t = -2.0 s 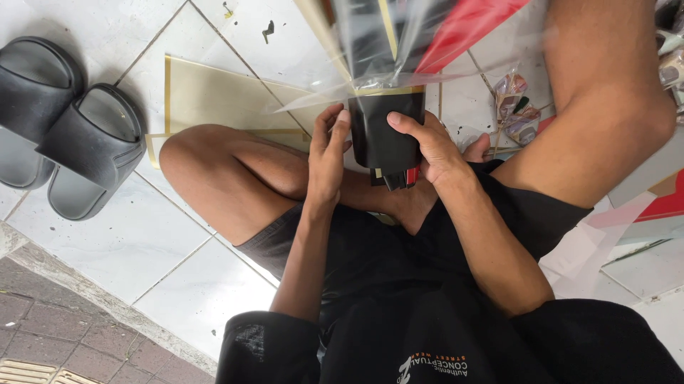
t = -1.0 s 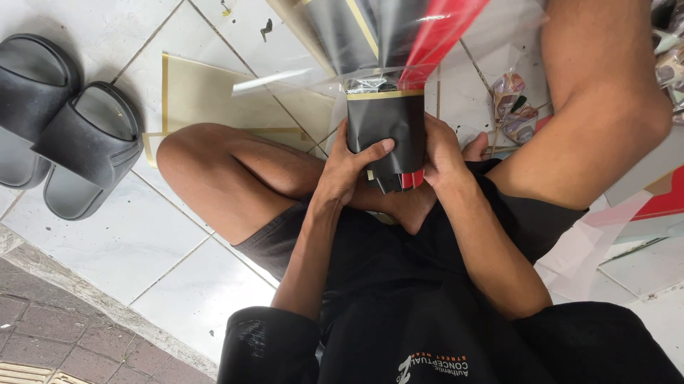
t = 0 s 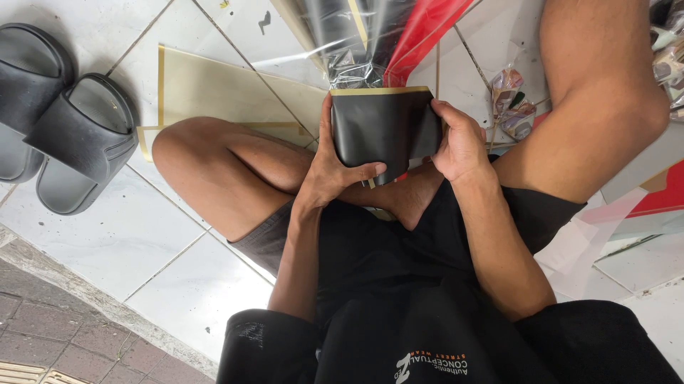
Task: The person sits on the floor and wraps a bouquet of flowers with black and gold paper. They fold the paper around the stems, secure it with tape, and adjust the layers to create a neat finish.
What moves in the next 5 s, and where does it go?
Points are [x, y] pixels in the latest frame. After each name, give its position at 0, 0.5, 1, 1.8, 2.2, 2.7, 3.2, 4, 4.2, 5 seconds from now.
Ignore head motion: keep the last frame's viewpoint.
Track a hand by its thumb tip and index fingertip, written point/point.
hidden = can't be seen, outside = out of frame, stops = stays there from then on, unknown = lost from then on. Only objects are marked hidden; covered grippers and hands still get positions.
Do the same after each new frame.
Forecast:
black paper strip with gold border: [383, 130] [390, 118] [385, 129] [263, 112] stops
left hand: [391, 166]/[327, 84] [367, 151]/[318, 84] [348, 136]/[315, 90] [343, 124]/[336, 115] [367, 87]/[353, 47] [376, 93]/[354, 50] [375, 93]/[343, 46] [373, 95]/[340, 47] [369, 100]/[339, 50] [315, 105]/[314, 87]
right hand: [431, 98]/[433, 103] [452, 97]/[452, 100] [478, 117]/[448, 112] [417, 85]/[408, 95] [418, 79]/[422, 56] outside unknown

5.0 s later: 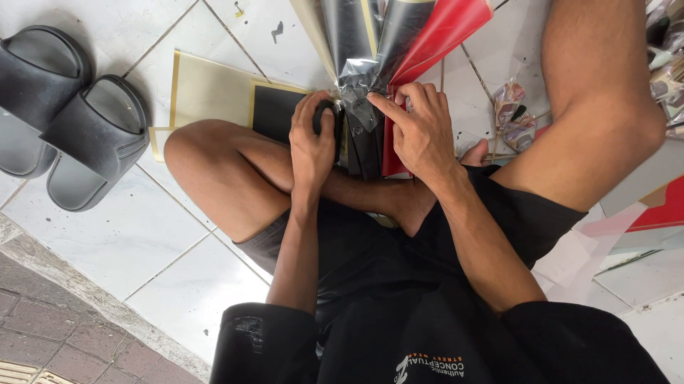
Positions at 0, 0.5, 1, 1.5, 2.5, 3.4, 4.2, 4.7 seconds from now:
black paper strip with gold border: [282, 113] [311, 113] [286, 112] [274, 118] stops
left hand: [331, 111]/[331, 95] [301, 111]/[289, 81] [333, 107]/[339, 108] [333, 108]/[328, 115] [345, 106]/[335, 117] [333, 120]/[335, 108] [356, 126]/[350, 107] [356, 126]/[350, 107]
right hand: [407, 113]/[371, 94] [407, 115]/[370, 93] [406, 115]/[368, 93] [403, 116]/[368, 97] [401, 119]/[373, 102] [404, 121]/[372, 98] [398, 55]/[394, 4] [384, 5]/outside

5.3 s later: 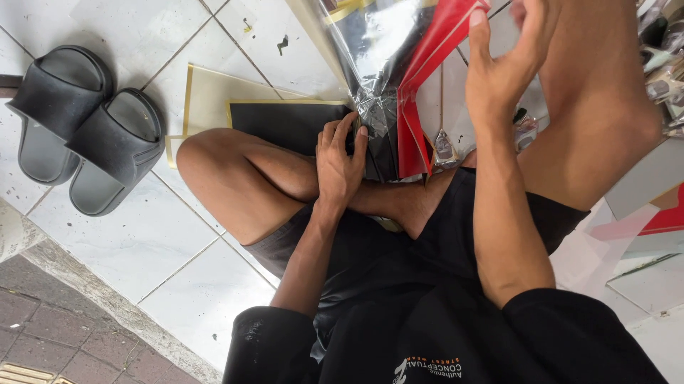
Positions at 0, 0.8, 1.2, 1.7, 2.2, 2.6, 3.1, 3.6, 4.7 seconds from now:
black paper strip with gold border: [282, 124] [282, 124] [282, 124] [282, 124] [282, 124] [282, 124] [282, 124] [282, 124] [293, 135]
left hand: [362, 132]/[356, 114] [364, 131]/[357, 114] [364, 132]/[358, 115] [364, 131]/[355, 116] [356, 124]/[357, 126] [359, 122]/[354, 127] [350, 119]/[355, 118] [349, 114]/[352, 116] [360, 111]/[355, 115]
right hand: [479, 13]/outside [490, 20]/[476, 34] [465, 59]/[456, 63] [409, 99]/[417, 105] stops

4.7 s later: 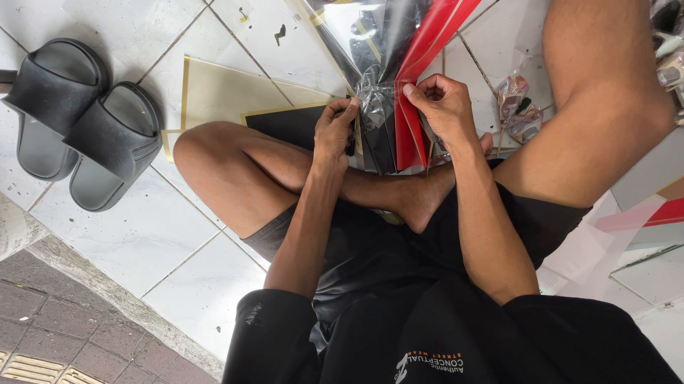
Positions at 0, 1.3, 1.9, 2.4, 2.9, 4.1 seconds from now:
bouquet in red, black and clear wrapping: [383, 62] [382, 66] [382, 66] [376, 71] [378, 73] [377, 77]
black paper strip with gold border: [289, 126] [336, 119] [339, 112] [317, 117] stops
left hand: [357, 101]/[352, 105] [322, 104]/[312, 104] [356, 122]/[352, 113] [410, 150]/[397, 133] [397, 141]/[383, 138] [409, 146]/[393, 130]
right hand: [404, 88]/[414, 95] [454, 110]/[461, 135] [464, 93]/[463, 114] [412, 101]/[410, 120] [397, 133]/[394, 119] [402, 120]/[398, 123]

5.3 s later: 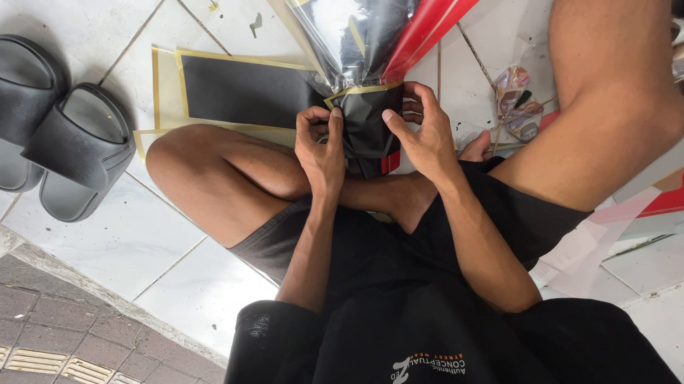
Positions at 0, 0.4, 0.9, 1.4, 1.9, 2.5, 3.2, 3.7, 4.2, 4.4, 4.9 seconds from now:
bouquet in red, black and clear wrapping: [361, 58] [364, 57] [364, 58] [364, 59] [367, 59] [367, 62] [368, 63] [370, 66] [366, 68] [369, 69] [364, 67]
black paper strip with gold border: [358, 117] [362, 116] [362, 114] [362, 115] [365, 116] [366, 123] [367, 127] [370, 131] [361, 132] [367, 127] [359, 124]
left hand: [330, 111]/[325, 114] [345, 115]/[337, 108] [371, 122]/[337, 103] [381, 127]/[338, 111] [376, 126]/[340, 106] [343, 114]/[333, 102] [334, 107]/[338, 111] [339, 114]/[340, 110] [330, 121]/[333, 110] [347, 111]/[347, 113] [335, 104]/[332, 113]
right hand: [385, 115]/[405, 84] [386, 113]/[407, 83] [381, 113]/[406, 79] [380, 115]/[407, 81] [373, 114]/[400, 83] [367, 108]/[399, 79] [368, 106]/[386, 81] [366, 108]/[384, 80] [361, 110]/[379, 86] [367, 106]/[388, 76] [366, 101]/[389, 70]

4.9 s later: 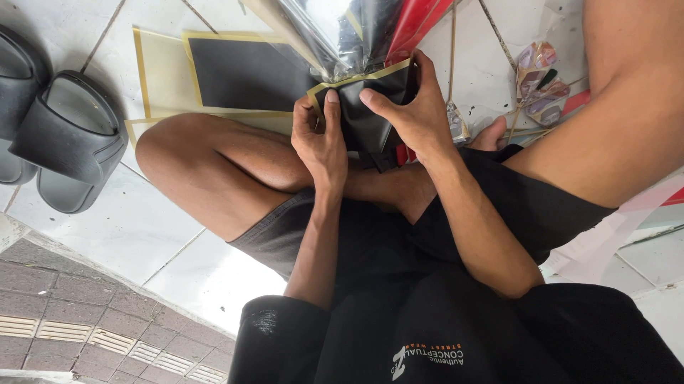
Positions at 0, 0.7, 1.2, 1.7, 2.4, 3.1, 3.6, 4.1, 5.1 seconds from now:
bouquet in red, black and clear wrapping: [363, 49] [360, 52] [359, 51] [361, 54] [363, 55] [365, 55] [360, 51] [356, 53] [347, 50]
black paper strip with gold border: [357, 117] [356, 122] [360, 124] [360, 126] [364, 130] [362, 125] [357, 118] stops
left hand: [330, 96]/[328, 105] [309, 98]/[327, 112] [321, 100]/[326, 101] [316, 101]/[323, 105] [323, 100]/[326, 103] [396, 131]/[332, 100] [387, 124]/[324, 94] [381, 126]/[318, 97] [322, 110]/[322, 110]
right hand: [364, 93]/[392, 55] [354, 101]/[373, 63] [372, 90]/[375, 75] [365, 96]/[372, 82] [366, 96]/[369, 81] [366, 101]/[369, 81] [370, 95]/[371, 72] [387, 111]/[396, 81] [358, 91]/[360, 76]

